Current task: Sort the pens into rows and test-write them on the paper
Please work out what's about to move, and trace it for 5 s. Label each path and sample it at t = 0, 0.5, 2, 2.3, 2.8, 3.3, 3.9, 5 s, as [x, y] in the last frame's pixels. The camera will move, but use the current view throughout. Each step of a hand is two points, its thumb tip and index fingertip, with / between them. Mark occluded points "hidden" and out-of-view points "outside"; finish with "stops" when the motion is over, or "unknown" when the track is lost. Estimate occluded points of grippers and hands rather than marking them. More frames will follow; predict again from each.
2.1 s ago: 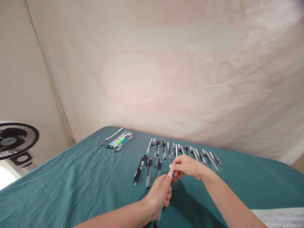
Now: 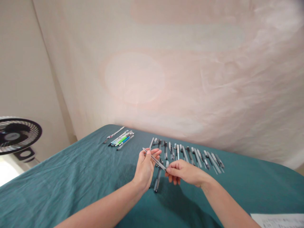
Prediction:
clear pen barrel: [155, 159] [156, 153] [153, 154] [153, 153] [153, 153] [153, 153] [153, 154] [150, 154]
left hand: [151, 152]/[151, 150] [158, 155]/[159, 153] [157, 155]/[156, 158] [156, 155]/[157, 156] [157, 155]/[157, 155] [157, 155]/[157, 156] [157, 155]/[157, 155] [154, 154]/[154, 156]
right hand: [167, 169]/[167, 177] [168, 164]/[170, 170] [168, 160]/[168, 169] [167, 163]/[168, 168] [168, 159]/[167, 168] [168, 159]/[167, 169] [169, 158]/[168, 166] [169, 165]/[166, 167]

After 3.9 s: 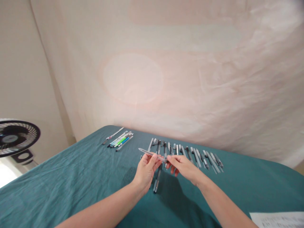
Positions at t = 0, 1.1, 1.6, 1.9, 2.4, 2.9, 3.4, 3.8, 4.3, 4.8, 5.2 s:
clear pen barrel: [152, 155] [149, 154] [149, 155] [149, 155] [150, 155] [147, 152] [146, 153] [148, 153] [149, 154] [158, 159] [167, 170]
thin black ink refill: hidden hidden hidden hidden hidden [174, 174] [179, 174] [172, 178] [171, 181] [168, 181] [168, 181]
left hand: [156, 155]/[156, 156] [153, 155]/[153, 156] [154, 155]/[153, 157] [153, 155]/[153, 157] [154, 155]/[154, 157] [149, 152]/[150, 154] [149, 153]/[151, 156] [151, 153]/[153, 156] [152, 154]/[154, 157] [162, 160]/[164, 163] [170, 171]/[170, 174]
right hand: [168, 158]/[167, 167] [168, 165]/[165, 167] [169, 166]/[168, 169] [170, 165]/[167, 167] [167, 161]/[166, 166] [192, 183]/[191, 187] [194, 186]/[195, 189] [182, 198]/[184, 205] [180, 189]/[180, 196] [172, 176]/[171, 181] [171, 158]/[172, 164]

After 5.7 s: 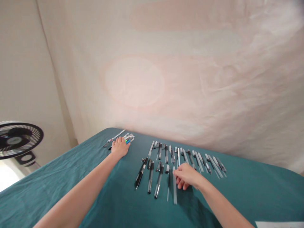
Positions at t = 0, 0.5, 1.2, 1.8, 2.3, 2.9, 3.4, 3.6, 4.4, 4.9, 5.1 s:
green and white pen: hidden hidden [133, 144] [196, 208] [200, 199] [199, 199] stops
left hand: [131, 143]/[127, 139] [132, 146]/[128, 142] [135, 145]/[135, 144] [192, 186]/[192, 192] [194, 197]/[192, 203] [193, 198]/[192, 203] [191, 197]/[193, 202] [191, 197]/[193, 202] [189, 196]/[191, 201] stops
right hand: [174, 175]/[176, 179] [170, 175]/[174, 184] [182, 179]/[187, 190] [194, 170]/[195, 179] [196, 171]/[196, 178] [198, 169]/[191, 172] [198, 170]/[195, 176] [198, 170]/[193, 171] [195, 170]/[191, 173] [196, 171]/[190, 169] [194, 170]/[191, 176]

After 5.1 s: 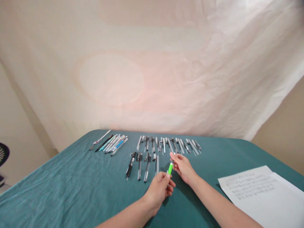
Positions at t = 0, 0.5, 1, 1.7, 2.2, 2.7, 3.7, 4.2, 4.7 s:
gray pen grip with white collar: [172, 161] [172, 158] [173, 159] [173, 158] [176, 154] [181, 150] [173, 155] [160, 163] [160, 160]
short thin ink refill: hidden hidden hidden hidden [175, 162] [176, 160] [175, 160] [174, 156] [170, 157]
right hand: [173, 154]/[171, 159] [174, 153]/[171, 155] [175, 154]/[172, 155] [175, 154]/[172, 154] [179, 149]/[176, 147] [184, 146]/[182, 145] [176, 151]/[175, 152] [159, 156]/[161, 157] [172, 150]/[168, 152]

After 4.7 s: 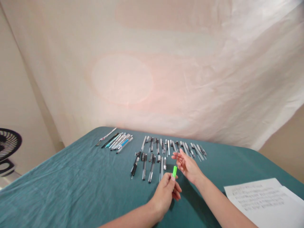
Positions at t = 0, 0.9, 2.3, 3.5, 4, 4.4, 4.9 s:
green and white pen: [174, 173] [184, 168] [179, 168] [173, 176] [175, 172] stops
short thin ink refill: [177, 159] [181, 166] [178, 162] hidden [173, 172] [175, 173] hidden
clear pen with black end: [124, 146] [124, 146] [124, 146] [124, 146] [124, 146] [124, 146] [131, 140]
left hand: [175, 175]/[178, 179] [175, 173]/[173, 172] [176, 172]/[173, 176] [164, 164]/[162, 168] [170, 167]/[167, 171] [156, 152]/[154, 154] [129, 144]/[128, 144]
right hand: [179, 152]/[175, 155] [183, 154]/[182, 157] [180, 155]/[177, 158] [170, 167]/[171, 174] [172, 160]/[171, 165] [174, 162]/[176, 167] [172, 164]/[172, 169]

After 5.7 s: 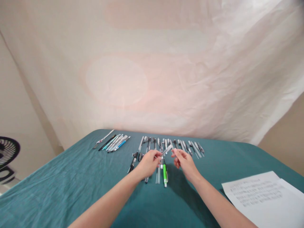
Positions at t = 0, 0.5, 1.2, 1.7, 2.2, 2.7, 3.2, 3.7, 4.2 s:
clear pen with black end: [161, 156] [172, 182] [170, 189] [173, 195] [175, 189] [175, 190] [174, 186] [157, 157] [157, 152]
translucent pen cap: [169, 148] [172, 161] [173, 165] [174, 157] [170, 160] [169, 160] [169, 160] hidden hidden
left hand: [160, 158]/[162, 156] [174, 161]/[178, 168] [174, 164]/[174, 173] [176, 169]/[181, 176] [176, 171]/[180, 173] [177, 171]/[181, 174] [175, 168]/[180, 171] [154, 148]/[155, 147] [158, 150]/[159, 149]
right hand: [175, 151]/[173, 154] [173, 158]/[172, 162] [172, 161]/[176, 168] [176, 154]/[174, 159] [170, 159]/[170, 161] [171, 164]/[171, 160] [170, 162]/[170, 161] [168, 160]/[166, 171] [169, 159]/[166, 167]

